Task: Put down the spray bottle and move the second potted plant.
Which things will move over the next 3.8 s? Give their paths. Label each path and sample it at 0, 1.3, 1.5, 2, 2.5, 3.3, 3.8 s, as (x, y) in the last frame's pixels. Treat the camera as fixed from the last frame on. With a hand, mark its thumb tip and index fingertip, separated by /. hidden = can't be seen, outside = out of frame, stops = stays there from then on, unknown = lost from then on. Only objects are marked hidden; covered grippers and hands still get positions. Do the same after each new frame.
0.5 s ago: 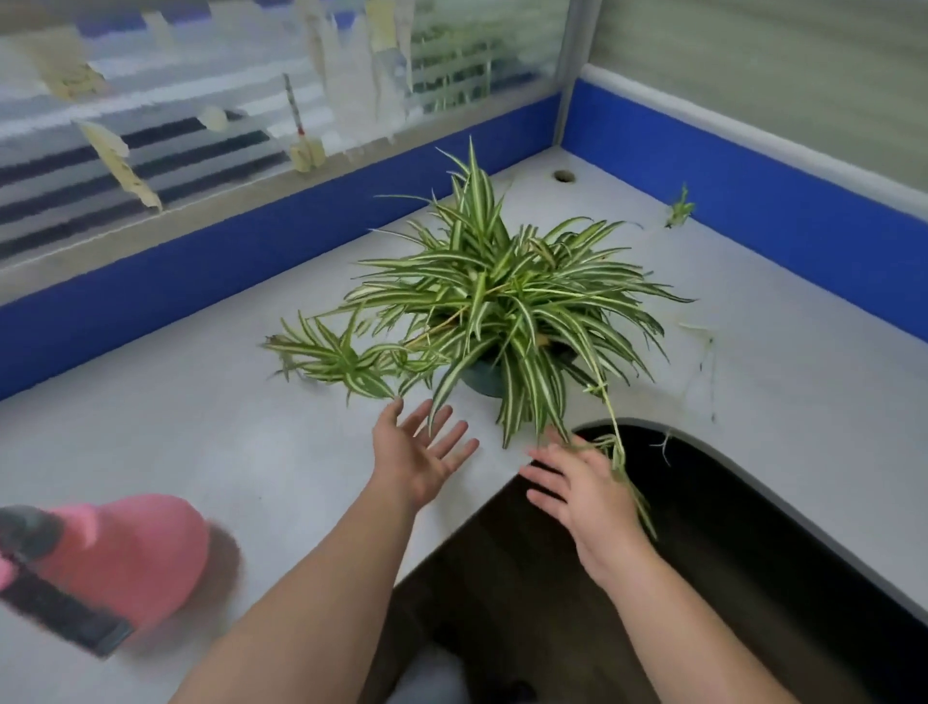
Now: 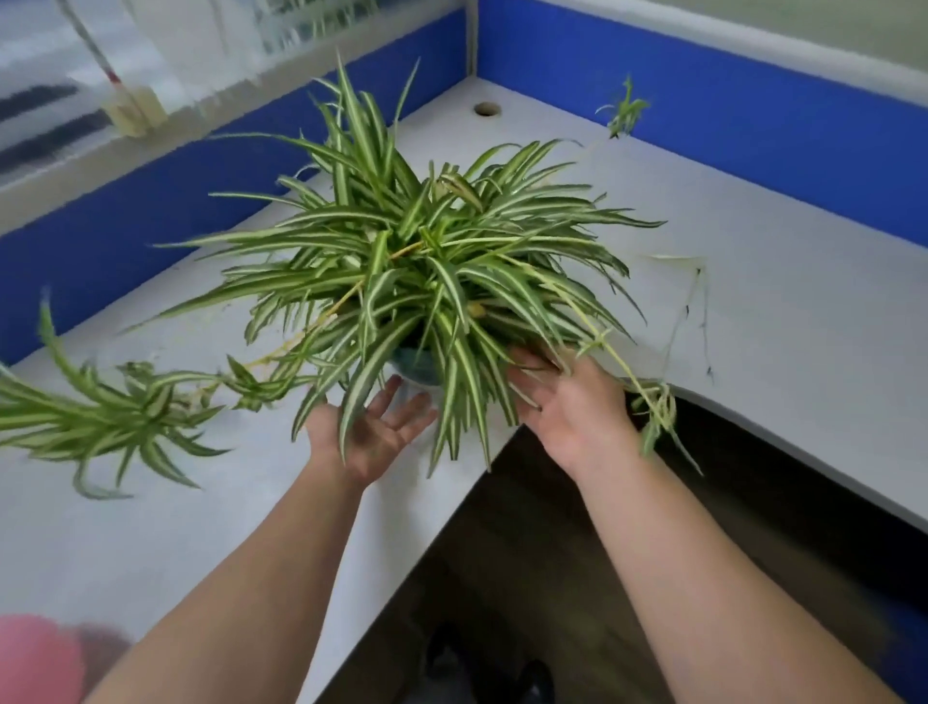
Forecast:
potted spider plant: (428, 290) (569, 248) (628, 243) (831, 244) outside outside outside
left hand: (341, 372)/(396, 371) (431, 312)/(492, 320) (482, 300)/(541, 313) (645, 289)/(704, 311) (836, 326)/(870, 348) outside outside
right hand: (543, 353)/(524, 347) (691, 301)/(663, 295) (745, 299)/(712, 290) outside/(919, 314) outside outside outside

